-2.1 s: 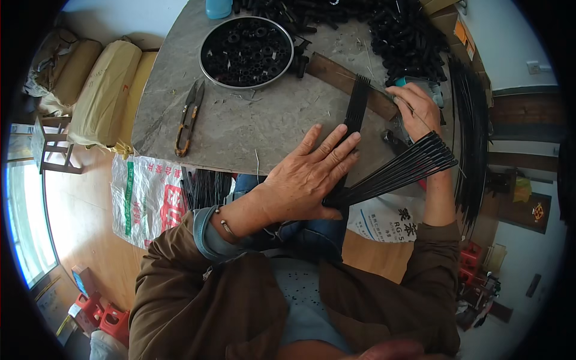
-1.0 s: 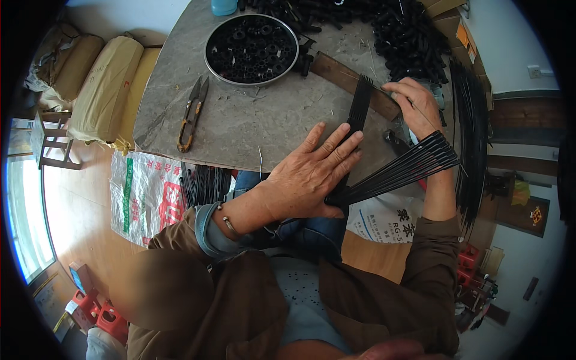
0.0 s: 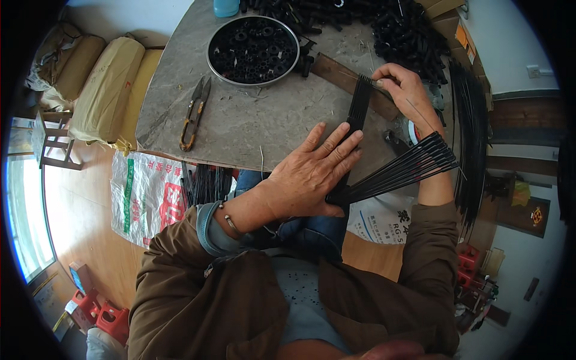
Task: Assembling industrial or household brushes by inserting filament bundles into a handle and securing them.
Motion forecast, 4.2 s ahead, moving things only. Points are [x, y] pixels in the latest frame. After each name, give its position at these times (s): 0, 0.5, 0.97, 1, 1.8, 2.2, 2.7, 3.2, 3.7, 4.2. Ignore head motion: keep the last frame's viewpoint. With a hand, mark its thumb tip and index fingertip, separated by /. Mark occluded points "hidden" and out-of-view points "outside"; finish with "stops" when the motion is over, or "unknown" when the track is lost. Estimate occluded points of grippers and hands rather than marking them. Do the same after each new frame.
bundle of black hinged ribs: [353, 192] [352, 191] [378, 164] [376, 154] [335, 208] [313, 234] [329, 180] [315, 205] [347, 263] [317, 265]
thin metal wire: [394, 88] [390, 86] hidden hidden hidden hidden [346, 150] [333, 185] [365, 250] [351, 224]
left hand: [339, 214]/[359, 153] [340, 212]/[360, 152] [346, 203]/[371, 154] [346, 201]/[371, 154] [333, 252]/[315, 228] [313, 239]/[305, 241] [340, 209]/[343, 208] [324, 244]/[329, 235] [361, 261]/[362, 256] [345, 242]/[353, 219]
right hand: [381, 82]/[377, 77] [383, 83]/[380, 73] [368, 124]/[360, 100] [364, 123]/[358, 98] [320, 252]/[315, 249] [332, 247]/[327, 230] [281, 232]/[278, 222] [273, 256]/[273, 246] [467, 269]/[424, 205] [364, 230]/[361, 221]

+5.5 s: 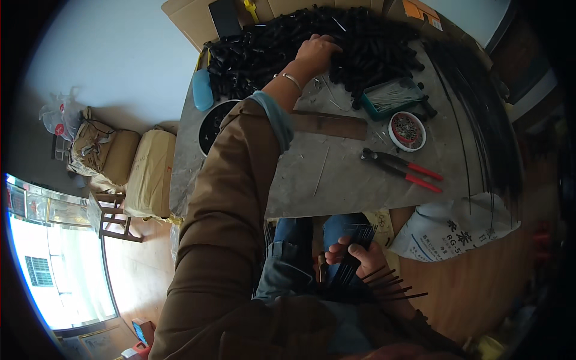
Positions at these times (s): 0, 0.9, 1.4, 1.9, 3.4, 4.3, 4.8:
bundle of black hinged ribs: [351, 265] [350, 261] [346, 264] [339, 275] [313, 288] stops
thin metal wire: [362, 226] [359, 225] [361, 227] hidden [321, 234] stops
black plastic cylindrical cap: hidden hidden [336, 77] [326, 122] [282, 218] [278, 217] [276, 218]
left hand: [332, 53]/[340, 49] [313, 44]/[309, 38] [339, 89]/[335, 77] [345, 135]/[344, 133] [299, 221]/[302, 214] [299, 223]/[303, 218] [298, 226]/[302, 220]
right hand: [349, 248]/[341, 241] [348, 246]/[340, 242] [345, 247]/[335, 242] [343, 244]/[333, 242] [314, 254]/[308, 252] [310, 253]/[305, 254] [308, 255]/[306, 248]

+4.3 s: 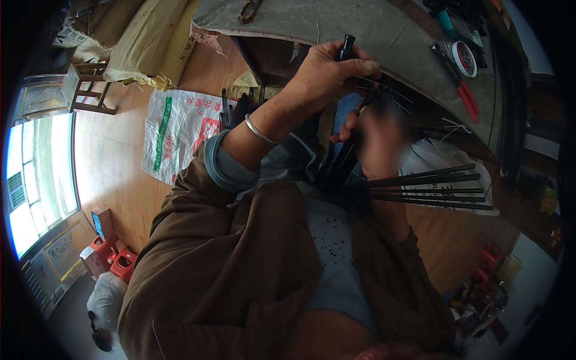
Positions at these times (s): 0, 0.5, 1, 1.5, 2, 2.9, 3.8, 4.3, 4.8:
bundle of black hinged ribs: [347, 153] [352, 149] [359, 143] [360, 143] [357, 144] [364, 150] [358, 150] [359, 154] [358, 156]
black plastic cylindrical cap: [345, 50] [346, 49] [343, 75] [347, 74] [346, 76] [342, 65] [391, 65] [392, 69] [389, 71]
left hand: [371, 64]/[372, 64] [371, 65]/[373, 64] [368, 95]/[366, 86] [368, 96]/[369, 85] [368, 90]/[369, 80] [350, 30]/[362, 46] [402, 54]/[406, 65] [398, 63]/[406, 64] [393, 57]/[403, 67]
right hand: [367, 105]/[357, 106] [364, 106]/[357, 101] [365, 108]/[356, 105] [364, 111]/[351, 112] [361, 109]/[349, 116] [374, 108]/[374, 90] [370, 104]/[365, 102] [376, 103]/[373, 101] [378, 106]/[374, 100]

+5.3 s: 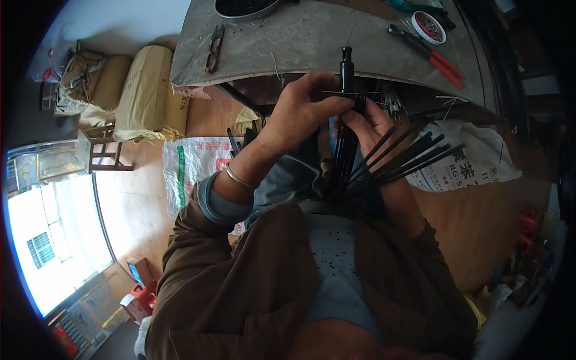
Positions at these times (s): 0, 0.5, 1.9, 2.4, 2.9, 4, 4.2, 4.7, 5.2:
bundle of black hinged ribs: [346, 151] [349, 155] [353, 163] [362, 151] [336, 140] [339, 143] [347, 143] [353, 140] [345, 143]
thin metal wire: [349, 93] [346, 98] hidden hidden [372, 98] [363, 93] [365, 94] [367, 99] [366, 103]
black plastic cylindrical cap: [347, 72] [352, 75] [364, 83] [366, 74] [353, 68] [350, 69] [358, 72] [370, 74] [363, 74]
left hand: [347, 104]/[342, 86] [351, 109]/[354, 92] [355, 115]/[360, 95] [347, 128]/[352, 77] [355, 95]/[353, 79] [354, 97]/[349, 90] [363, 101]/[357, 93] [365, 96]/[366, 91] [354, 92]/[365, 92]
right hand: [345, 110]/[341, 104] [350, 118]/[340, 111] [361, 123]/[344, 108] [363, 108]/[351, 101] [344, 101]/[348, 84] [346, 106]/[341, 116] [352, 107]/[344, 116] [356, 109]/[355, 120] [350, 112]/[346, 101]

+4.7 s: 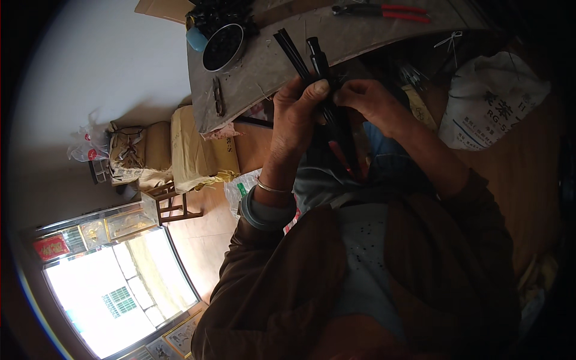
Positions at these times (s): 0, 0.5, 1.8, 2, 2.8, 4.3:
black plastic cylindrical cap: [319, 61] [313, 64] stops
left hand: [323, 81]/[327, 76] [311, 83]/[327, 77] [300, 79]/[323, 79] [297, 82]/[323, 79] [305, 82]/[320, 79] [303, 81]/[331, 84]
right hand: [331, 95]/[339, 104] [326, 100]/[326, 92] [322, 102]/[319, 94] [322, 102]/[318, 94] [320, 99]/[320, 95] [322, 107]/[319, 84]

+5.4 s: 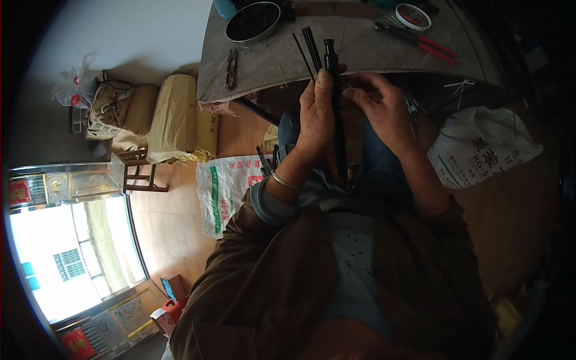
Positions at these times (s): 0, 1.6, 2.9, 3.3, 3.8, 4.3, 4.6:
bundle of black hinged ribs: [337, 126] [337, 126] [347, 128] [345, 131] [349, 135] stops
black plastic cylindrical cap: [330, 62] [333, 60] [352, 70] [350, 71] [360, 77] [366, 77] [368, 75]
red-handled cutting pliers: [417, 40] [399, 114] [400, 152] [401, 154] [402, 167] [411, 155] [406, 152]
left hand: [323, 72]/[343, 72] [331, 74]/[348, 88] [344, 83]/[361, 103] [341, 84]/[361, 105] [346, 88]/[369, 108] [350, 87]/[372, 110] [352, 83]/[377, 111]
right hand: [350, 89]/[350, 82] [408, 122]/[418, 108] [411, 172]/[408, 173] [414, 158]/[402, 178] [410, 187]/[405, 188] [409, 168]/[405, 179] [401, 165]/[405, 185]

